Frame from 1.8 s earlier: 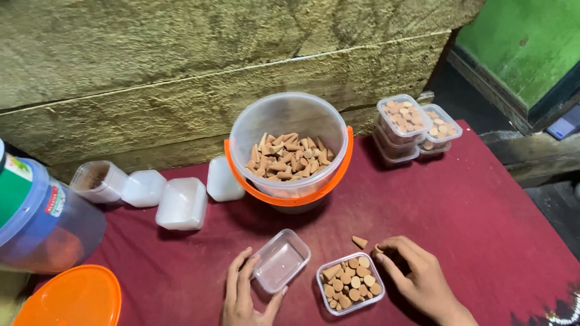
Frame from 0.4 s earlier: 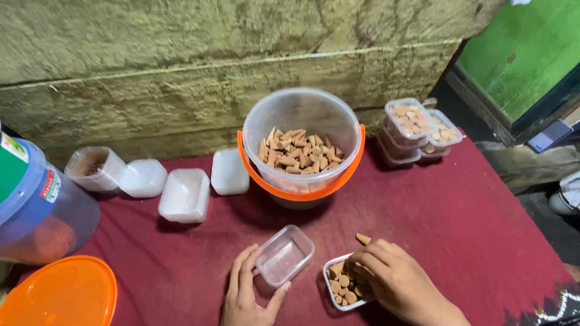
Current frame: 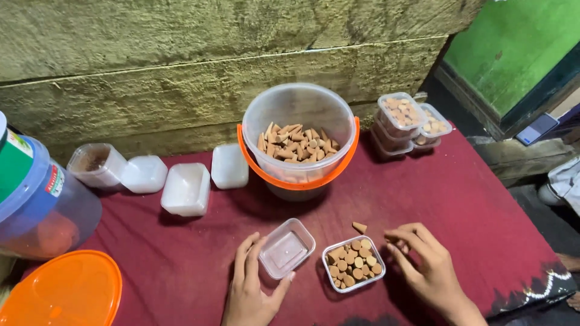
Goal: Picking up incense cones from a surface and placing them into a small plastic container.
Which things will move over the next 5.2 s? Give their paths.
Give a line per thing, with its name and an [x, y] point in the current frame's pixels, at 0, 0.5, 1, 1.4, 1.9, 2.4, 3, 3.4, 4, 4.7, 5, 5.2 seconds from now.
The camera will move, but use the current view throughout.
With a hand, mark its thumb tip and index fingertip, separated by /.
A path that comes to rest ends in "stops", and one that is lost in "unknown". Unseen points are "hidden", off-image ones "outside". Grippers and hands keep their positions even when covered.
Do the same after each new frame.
tan incense cone: [360, 227] [360, 227] [360, 227] [360, 227] [360, 227] [360, 227] [360, 227] hidden hidden [368, 200] stops
tan incense cone: [391, 242] [390, 256] [388, 256] hidden hidden hidden hidden hidden hidden hidden hidden hidden
left hand: [290, 274]/[263, 239] [334, 313]/[326, 291] [351, 289]/[349, 277] [346, 278]/[346, 276] [338, 276]/[328, 277] [351, 287]/[348, 269] [352, 275]/[352, 275] [351, 282]/[352, 271] [296, 243]/[293, 231] [232, 202]/[233, 190] [222, 193]/[232, 182] [223, 187]/[226, 179]
right hand: [390, 248]/[385, 235] [391, 260]/[390, 256] [391, 259]/[391, 258] [390, 258]/[389, 258] [390, 261]/[390, 261] [388, 265]/[387, 256] [377, 230]/[372, 223] [359, 234]/[353, 223] [377, 219]/[372, 201] [378, 218]/[373, 208] stops

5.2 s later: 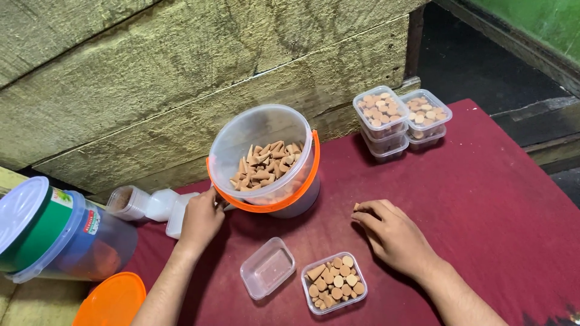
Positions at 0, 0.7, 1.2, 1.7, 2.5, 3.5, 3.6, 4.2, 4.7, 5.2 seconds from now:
clear rectangular plastic lid: [219, 194] [222, 199] [211, 248] [328, 279] [326, 278] [327, 275] [326, 276] [331, 280] [332, 279] [344, 277]
left hand: [217, 207]/[219, 200] [211, 192]/[214, 184] [179, 280]/[168, 273] [304, 277]/[303, 273] [317, 293]/[311, 264] [320, 279]/[315, 267] [325, 280]/[311, 268] [319, 303]/[306, 270] [314, 299]/[304, 270] [327, 289]/[302, 252]
right hand: [359, 226]/[353, 217] [361, 230]/[354, 220] [362, 226]/[354, 207] [338, 322]/[321, 279] [341, 292]/[328, 258] [336, 284]/[327, 256] [334, 290]/[328, 260] [347, 309]/[332, 266] [358, 301]/[348, 264] [361, 305]/[349, 268]

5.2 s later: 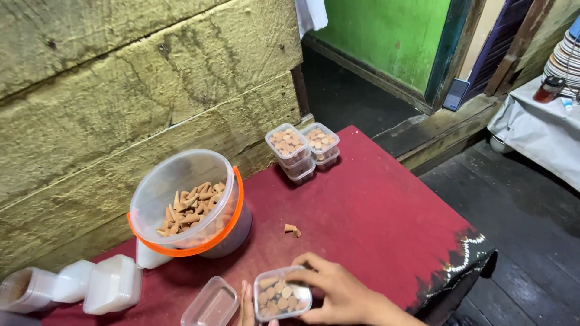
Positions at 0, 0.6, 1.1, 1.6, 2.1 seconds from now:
small clear container filled with incense cones: [283, 295] [340, 129] [320, 127] stops
clear rectangular plastic lid: [283, 292] [341, 123] [320, 125] stops
left hand: [276, 316]/[247, 288] [303, 193]/[272, 171] [289, 142]/[267, 140] [286, 141]/[267, 139] [276, 151]/[266, 158]
right hand: [301, 313]/[285, 282] [340, 137]/[356, 125] [333, 137]/[336, 120] [332, 139]/[336, 121] [340, 141]/[355, 129]

